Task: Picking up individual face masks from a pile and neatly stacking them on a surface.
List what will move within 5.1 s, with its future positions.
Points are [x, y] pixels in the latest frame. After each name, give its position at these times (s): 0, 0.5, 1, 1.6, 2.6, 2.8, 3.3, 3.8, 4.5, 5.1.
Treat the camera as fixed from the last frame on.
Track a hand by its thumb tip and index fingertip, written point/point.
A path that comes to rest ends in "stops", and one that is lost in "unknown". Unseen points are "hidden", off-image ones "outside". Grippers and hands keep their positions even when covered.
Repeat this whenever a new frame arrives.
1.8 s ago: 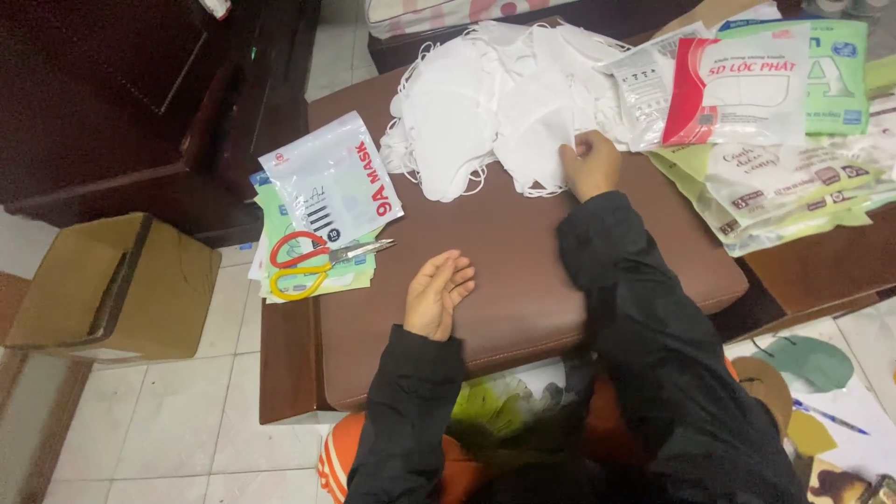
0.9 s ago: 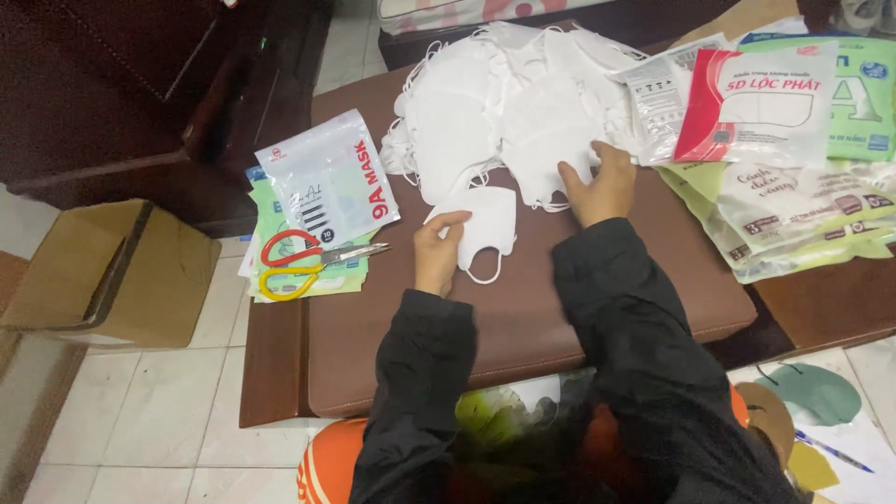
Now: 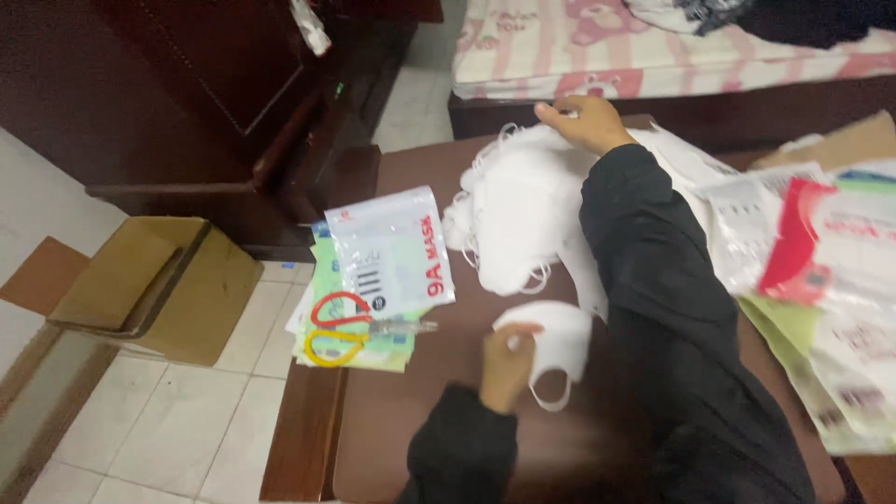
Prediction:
stack of white face masks: [550, 340] [571, 367] [552, 354] [467, 268] [491, 312] [496, 307] [486, 308] [477, 302] [484, 308] [485, 309]
large pile of white face masks: [521, 207] [532, 242] [528, 249] [525, 229] stops
white face mask: hidden hidden hidden [526, 283] [527, 312] [512, 308] hidden hidden hidden hidden
white face mask: hidden hidden hidden hidden hidden hidden [528, 276] [529, 271] [490, 304] hidden
left hand: [527, 343]/[539, 332] [549, 374]/[563, 361] [533, 330]/[544, 328] [447, 266]/[447, 250] [488, 283]/[498, 275] [488, 284]/[482, 275] [468, 288]/[470, 270] [452, 286]/[455, 271] [464, 288]/[433, 253] [460, 292]/[465, 280]
right hand: [542, 112]/[555, 108] [544, 170]/[576, 152] [534, 171]/[549, 168] [533, 269]/[554, 239] [567, 272]/[561, 267] [558, 266]/[559, 259] [553, 277]/[566, 260] [571, 258]/[578, 255] [549, 278]/[566, 257] [546, 284]/[563, 265]

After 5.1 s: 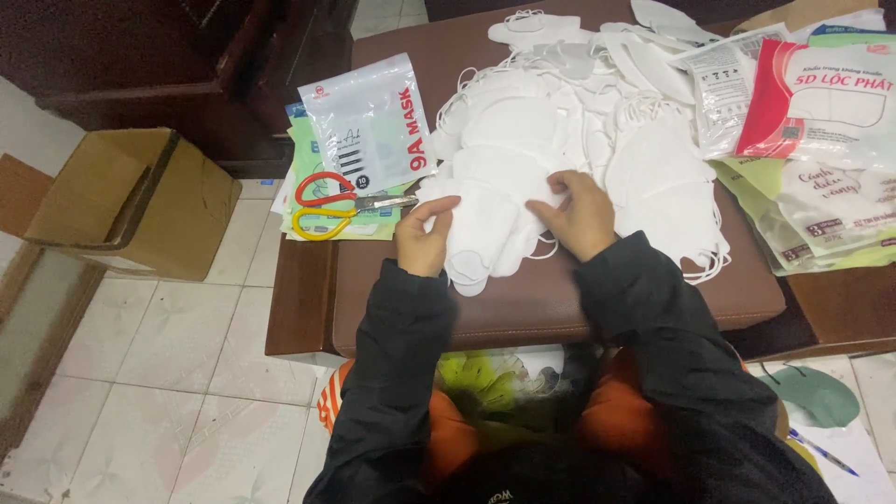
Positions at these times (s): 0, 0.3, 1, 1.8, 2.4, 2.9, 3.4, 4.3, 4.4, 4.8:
stack of white face masks: [473, 228] [472, 227] [473, 238] [461, 227] [459, 225] [457, 221] [472, 232] [444, 215] [453, 220] [475, 231]
white face mask: [514, 189] [514, 192] [504, 232] [462, 225] hidden hidden hidden hidden hidden hidden
white face mask: hidden hidden hidden [523, 185] [521, 183] [525, 157] [475, 222] hidden hidden hidden
white face mask: hidden hidden hidden hidden hidden hidden hidden [552, 155] [541, 186] [483, 228]
left hand: [449, 212]/[453, 199] [446, 211]/[453, 199] [465, 203]/[466, 199] [437, 210]/[444, 195] [435, 209]/[441, 194] [432, 208]/[435, 193] [455, 205]/[451, 203] [420, 197]/[418, 184] [423, 191]/[432, 186] [453, 203]/[432, 198]
right hand: [535, 204]/[553, 184] [543, 201]/[550, 194] [541, 197]/[549, 189] [573, 157]/[575, 155] [574, 154]/[581, 152] [574, 155]/[579, 150] [513, 207]/[513, 203] [615, 141]/[617, 139] [586, 159]/[587, 153] [533, 186]/[541, 178]

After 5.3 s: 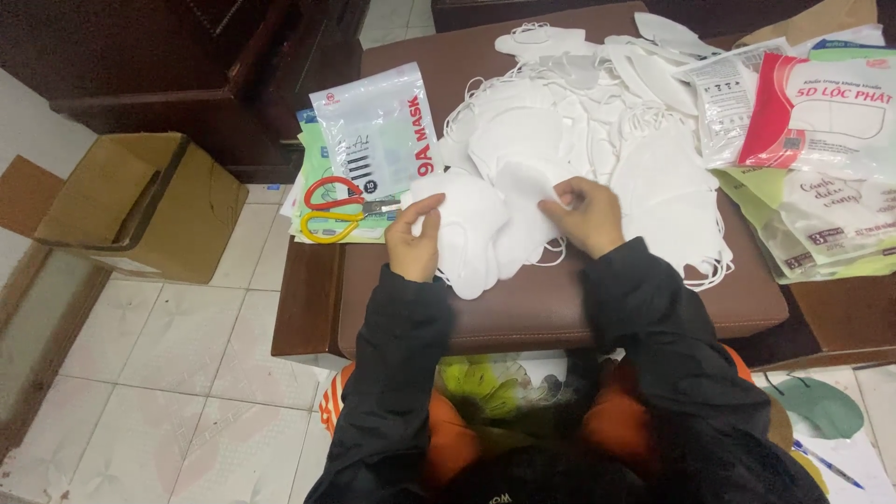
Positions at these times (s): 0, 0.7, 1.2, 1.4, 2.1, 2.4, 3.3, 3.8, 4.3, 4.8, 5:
stack of white face masks: [463, 227] [483, 241] [472, 232] [468, 231] [491, 239] [487, 240] [459, 223] [485, 241] [485, 237] [484, 232] [471, 231]
white face mask: [528, 203] [493, 244] [473, 233] [470, 232] hidden hidden hidden hidden hidden hidden hidden
white face mask: hidden hidden [534, 199] [537, 199] [495, 234] [487, 234] [459, 219] hidden hidden hidden hidden
white face mask: hidden hidden hidden hidden hidden hidden [561, 183] [506, 237] [492, 236] [488, 231] [499, 214]
left hand: [435, 212]/[439, 196] [462, 212]/[457, 207] [436, 205]/[432, 203] [432, 206]/[430, 203] [465, 208]/[461, 211] [457, 206]/[455, 210] [429, 200]/[425, 200] [444, 201]/[448, 205] [446, 201]/[454, 208] [436, 201]/[447, 205] [422, 195]/[434, 197]
right hand: [546, 205]/[557, 196] [521, 205]/[525, 195] [564, 195]/[573, 181] [577, 185]/[582, 175] [538, 193]/[539, 188] [555, 185]/[565, 170] [610, 150]/[610, 146] [541, 191]/[540, 189] [528, 211]/[531, 192] [522, 217]/[535, 228] [545, 208]/[558, 217]

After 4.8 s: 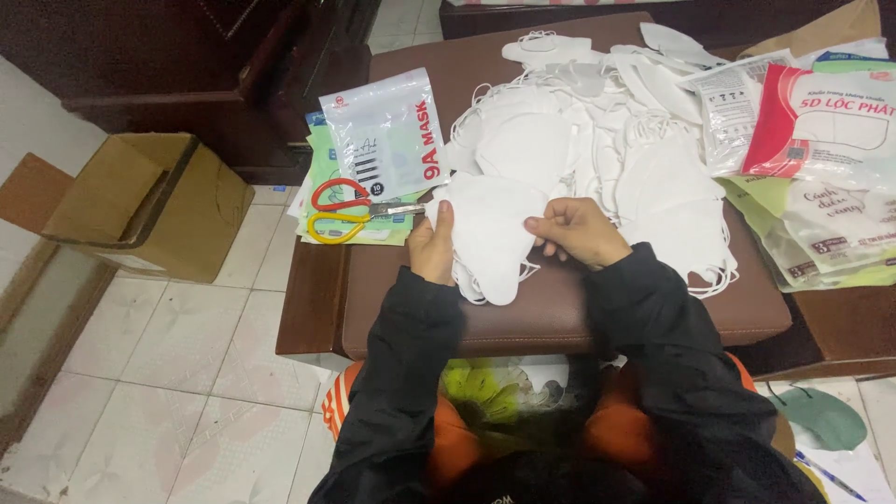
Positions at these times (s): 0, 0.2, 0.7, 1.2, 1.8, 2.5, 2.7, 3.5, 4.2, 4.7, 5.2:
stack of white face masks: [489, 237] [476, 235] [489, 229] [476, 228] [461, 216] [475, 221] [456, 212] [494, 223] [459, 210] [464, 208] [498, 221]
white face mask: [493, 235] [504, 219] [499, 218] [476, 221] hidden hidden hidden hidden hidden hidden hidden
white face mask: hidden hidden hidden hidden [548, 160] [540, 167] [537, 171] [500, 219] [459, 206] hidden hidden
white face mask: hidden hidden hidden hidden hidden hidden hidden hidden [539, 166] [570, 152] [515, 205]
left hand: [442, 205]/[452, 208] [428, 199]/[439, 201] [437, 198]/[446, 205] [454, 208]/[446, 206] [435, 202]/[430, 200] [451, 207]/[443, 203] [428, 202]/[421, 199] [471, 206]/[467, 203] [432, 198]/[429, 195] [435, 196]/[432, 192] [452, 198]/[457, 201]
right hand: [527, 222]/[540, 232] [550, 213]/[563, 222] [536, 206]/[541, 212] [530, 203]/[536, 200] [572, 155]/[581, 150] [546, 188]/[547, 194] [528, 189]/[558, 171] [521, 227]/[531, 231] [532, 192]/[571, 160] [585, 161]/[597, 160] [546, 206]/[550, 204]

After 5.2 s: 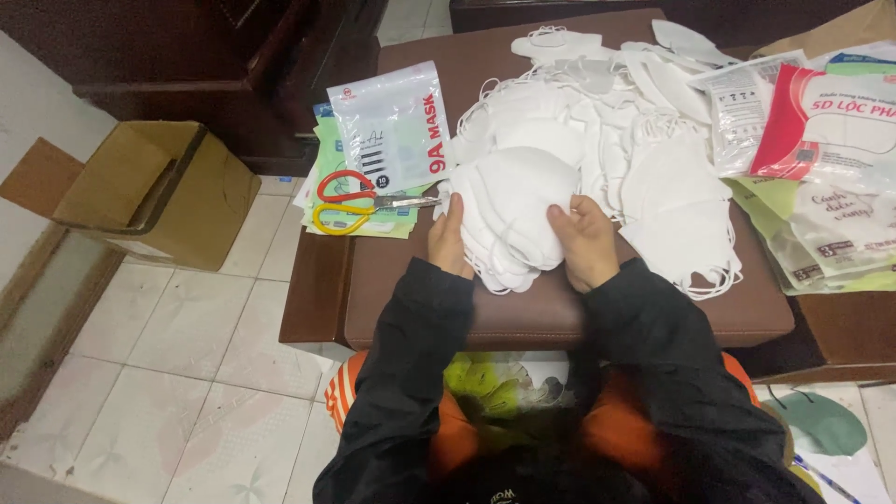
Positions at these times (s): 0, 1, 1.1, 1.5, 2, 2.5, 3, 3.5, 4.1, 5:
stack of white face masks: [504, 220] [502, 216] [504, 216] [456, 202] [448, 193] [457, 204] [475, 217] [491, 224] [497, 228] [486, 230]
white face mask: [521, 203] [513, 202] [507, 207] [453, 191] hidden hidden hidden hidden hidden hidden
white face mask: hidden hidden hidden hidden hidden [552, 191] [552, 188] [510, 217] [500, 224] hidden
left hand: [458, 195]/[462, 198] [464, 199]/[462, 190] [484, 201]/[466, 191] [437, 197]/[422, 176] [422, 198]/[415, 184] [433, 204]/[428, 191] [453, 210]/[451, 197] [466, 201]/[468, 200] [471, 201]/[474, 201] [466, 218]/[473, 203]
right hand: [552, 205]/[557, 203] [549, 213]/[547, 211] [538, 218]/[541, 217] [545, 215]/[551, 207] [519, 239]/[537, 201] [582, 190]/[610, 164] [592, 181]/[594, 176] [560, 195]/[561, 190] [549, 199]/[548, 197] [614, 173]/[617, 171]

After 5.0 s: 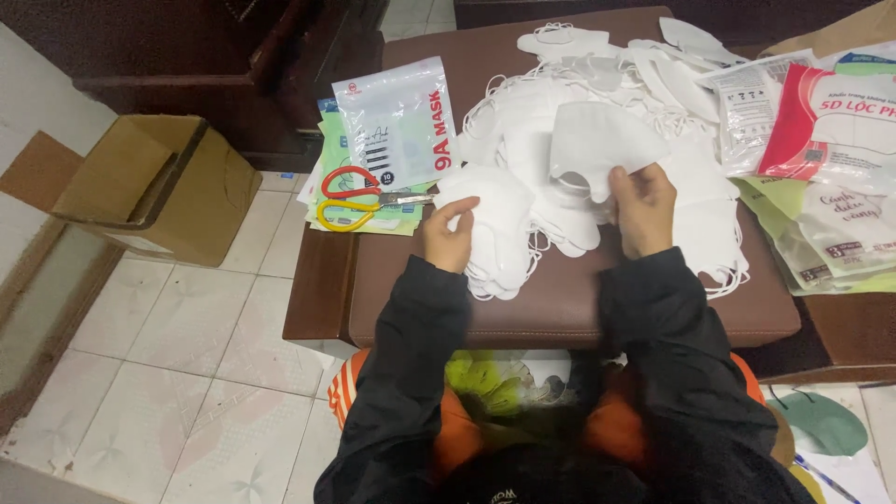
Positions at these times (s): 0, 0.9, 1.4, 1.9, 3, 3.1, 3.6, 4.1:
stack of white face masks: [489, 227] [492, 224] [487, 222] [506, 219] [505, 220] [505, 220] [507, 218] [496, 222]
white face mask: [602, 144] [493, 207] hidden hidden hidden hidden hidden hidden
small bunch of white face masks: hidden [568, 188] [597, 153] [525, 198] [511, 214] [511, 214] [511, 212] [497, 218]
left hand: [469, 215]/[476, 200] [462, 202]/[459, 199] [457, 202]/[449, 202] [474, 194]/[473, 195] [464, 202]/[457, 191] [464, 204]/[450, 189] [455, 193]/[452, 182] [465, 209]/[469, 188]
right hand: [618, 171]/[621, 168] [579, 204]/[601, 185] [637, 162]/[642, 164] [559, 198]/[564, 199] [541, 216]/[552, 221] [541, 216]/[553, 220] [545, 205]/[553, 214] [581, 200]/[611, 173]

